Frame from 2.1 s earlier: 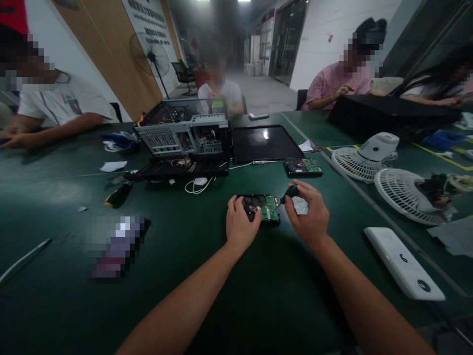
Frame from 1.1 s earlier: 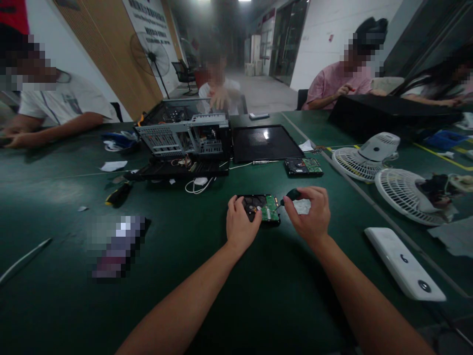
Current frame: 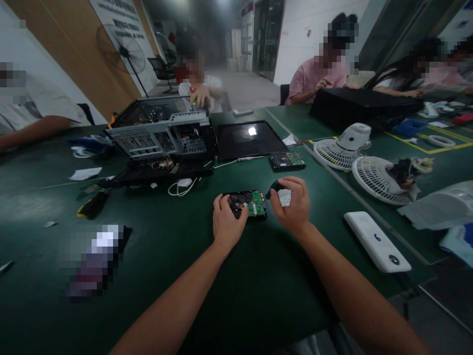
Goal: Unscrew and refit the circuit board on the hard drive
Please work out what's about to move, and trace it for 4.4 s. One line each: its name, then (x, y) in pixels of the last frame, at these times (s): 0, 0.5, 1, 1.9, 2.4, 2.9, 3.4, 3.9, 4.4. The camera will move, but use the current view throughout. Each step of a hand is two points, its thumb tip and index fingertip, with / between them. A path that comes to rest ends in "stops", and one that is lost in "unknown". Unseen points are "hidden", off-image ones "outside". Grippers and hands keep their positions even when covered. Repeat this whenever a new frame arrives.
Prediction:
hard drive with green circuit board: (245, 205) (245, 205) (251, 211) (253, 218) stops
screwdriver with dark green handle: (273, 189) (275, 190) (308, 175) (289, 185) (272, 198) (272, 198) (279, 195) (281, 183) (278, 184)
left hand: (243, 206)/(230, 194) (243, 208)/(230, 194) (248, 224)/(235, 209) (258, 230)/(236, 210) (241, 196)/(238, 190) stops
right hand: (273, 191)/(279, 181) (268, 194)/(277, 175) (304, 179)/(306, 167) (287, 188)/(289, 187) (266, 199)/(265, 198) (266, 199)/(265, 199) (272, 194)/(272, 195) (280, 184)/(286, 170) (276, 187)/(282, 172)

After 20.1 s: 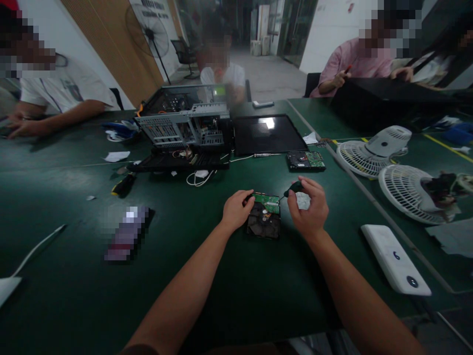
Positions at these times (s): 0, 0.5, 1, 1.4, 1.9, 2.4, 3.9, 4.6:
screwdriver with dark green handle: (292, 189) (290, 189) (290, 189) (291, 191) (290, 190) (291, 189) (311, 193) (302, 196)
right hand: (290, 194)/(301, 181) (291, 193)/(300, 181) (291, 193)/(298, 180) (290, 194)/(300, 181) (289, 195)/(299, 181) (288, 193)/(300, 179) (307, 189)/(308, 183) (298, 193)/(298, 192)

